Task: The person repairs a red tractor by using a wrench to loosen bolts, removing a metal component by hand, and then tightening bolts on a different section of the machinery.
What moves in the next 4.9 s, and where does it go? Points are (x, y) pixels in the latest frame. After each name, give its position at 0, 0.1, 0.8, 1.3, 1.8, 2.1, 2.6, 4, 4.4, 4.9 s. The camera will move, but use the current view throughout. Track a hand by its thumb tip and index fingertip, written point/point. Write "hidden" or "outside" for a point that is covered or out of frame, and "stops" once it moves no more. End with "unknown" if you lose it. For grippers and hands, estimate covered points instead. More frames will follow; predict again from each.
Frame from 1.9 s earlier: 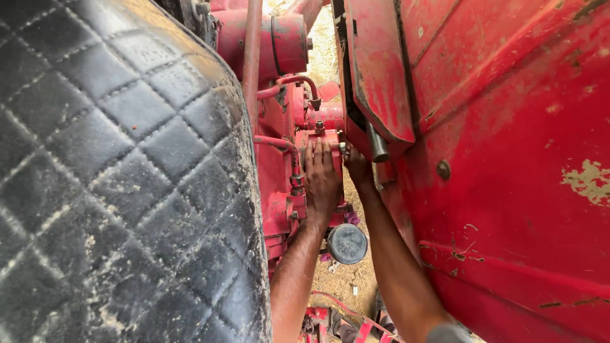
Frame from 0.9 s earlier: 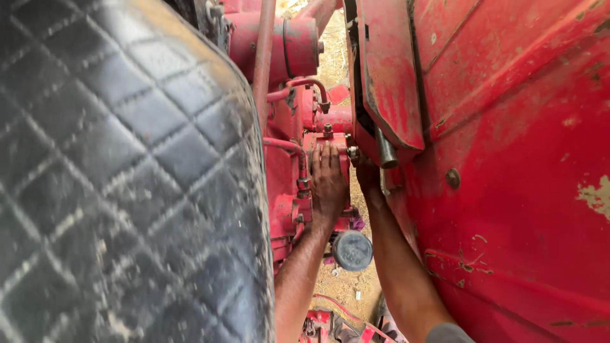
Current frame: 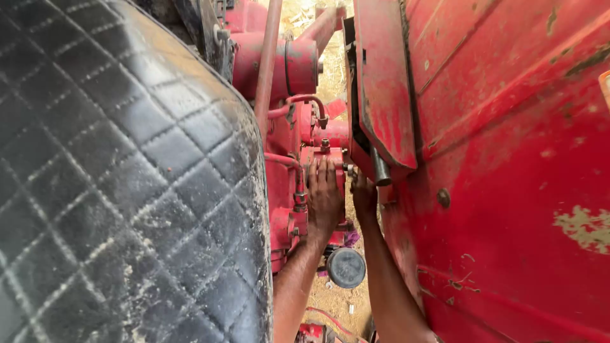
long metal ring wrench: (356, 176) (353, 170) (359, 243) (351, 174) (360, 230) (350, 173) (363, 233) (351, 182) (348, 190) (348, 192)
right hand: (356, 172)/(353, 167) (349, 169)/(353, 162) (360, 190)/(355, 204) (346, 171)/(353, 164) (360, 179)/(355, 199) (349, 172)/(350, 168) (358, 189)/(358, 192) (347, 186)/(351, 179) (350, 190)/(348, 206) (350, 193)/(345, 210)

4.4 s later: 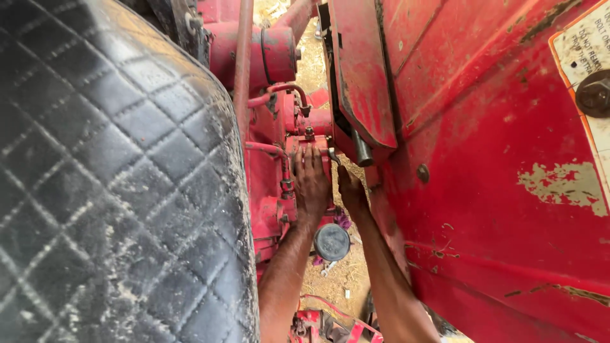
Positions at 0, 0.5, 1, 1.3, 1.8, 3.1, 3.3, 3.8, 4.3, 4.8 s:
long metal ring wrench: (341, 167) (341, 168) (360, 174) (348, 160) (350, 180) (347, 159) (349, 160) (346, 169) (345, 152) (352, 172)
right hand: (343, 166)/(342, 183) (343, 169)/(340, 187) (354, 172)/(356, 170) (343, 155)/(347, 145) (335, 145)/(334, 132) (329, 129)/(337, 128) (332, 122)/(332, 132) (333, 128)/(332, 141) (334, 124)/(337, 135) (335, 126)/(335, 136)

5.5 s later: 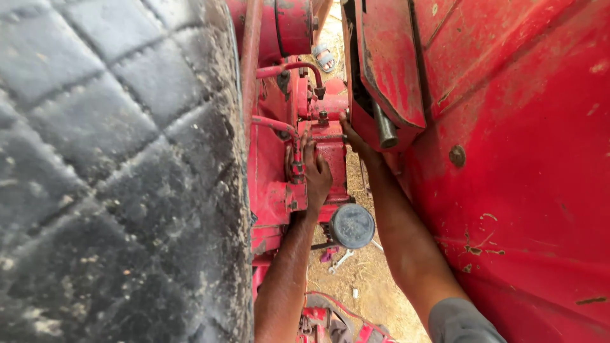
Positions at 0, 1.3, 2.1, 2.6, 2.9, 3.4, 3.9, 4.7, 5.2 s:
long metal ring wrench: (359, 164) (350, 158) (345, 146) (351, 149) (348, 140) (349, 146) (352, 164) (352, 162) (345, 148)
right hand: (339, 118)/(342, 123) (344, 132)/(346, 123) (347, 133)/(345, 123) (353, 140)/(351, 144) (351, 135)/(349, 128) (352, 135)/(349, 146) (346, 129)/(341, 128) (349, 131)/(346, 125) (348, 128)/(341, 131)

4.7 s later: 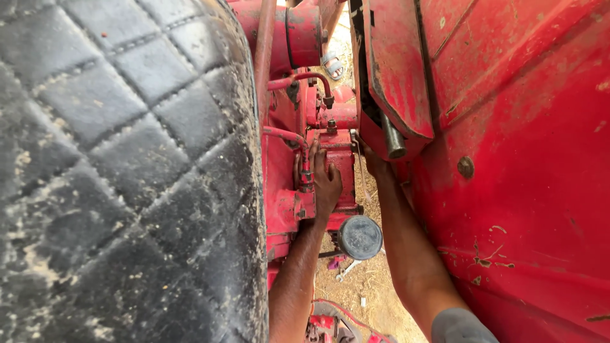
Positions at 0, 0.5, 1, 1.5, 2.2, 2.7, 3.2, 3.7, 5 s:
long metal ring wrench: (360, 166) (354, 152) (358, 174) (355, 155) (361, 164) (354, 155) (364, 190) (361, 178) (352, 160)
right hand: (358, 135)/(355, 129) (357, 132)/(350, 135) (359, 140)/(356, 147) (350, 139)/(348, 145) (352, 137)/(346, 143) (358, 143)/(354, 145) (362, 147)/(360, 152) (354, 139)/(347, 148) (355, 151)/(352, 153)

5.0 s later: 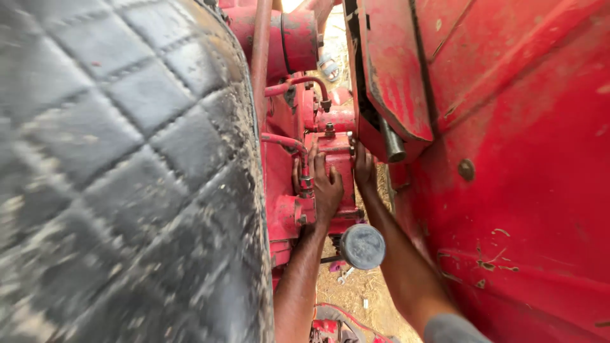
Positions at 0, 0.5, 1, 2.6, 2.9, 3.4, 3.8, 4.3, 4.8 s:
left hand: (330, 167)/(322, 151) (327, 165)/(318, 149) (332, 170)/(323, 154) (329, 173)/(323, 156) (332, 172)/(324, 157) (335, 175)/(326, 160) (337, 179)/(329, 161) (338, 176)/(328, 158) (338, 166)/(328, 150)
right hand: (357, 148)/(354, 149) (353, 155)/(352, 156) (363, 145)/(360, 151) (363, 172)/(355, 190) (371, 164)/(362, 184) (365, 159)/(362, 168) (367, 156)/(359, 173) (372, 166)/(364, 181) (369, 165)/(362, 178)

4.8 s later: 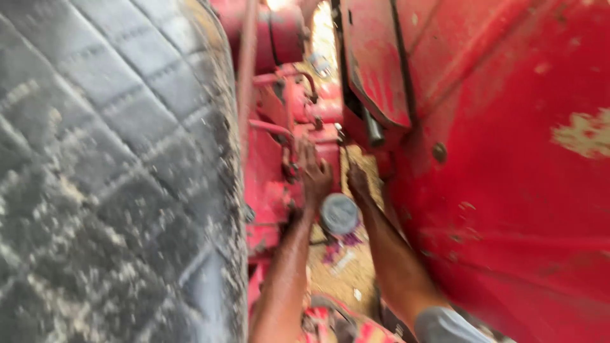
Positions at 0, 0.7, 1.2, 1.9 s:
long metal ring wrench: (347, 154) (346, 157) (352, 159) (360, 149)
left hand: (323, 165)/(312, 149) (322, 155)/(311, 137) (332, 183)/(328, 165) (314, 178)/(297, 153)
right hand: (356, 166)/(351, 179) (357, 165)/(354, 182) (361, 161)/(355, 181) (359, 154)/(356, 168)

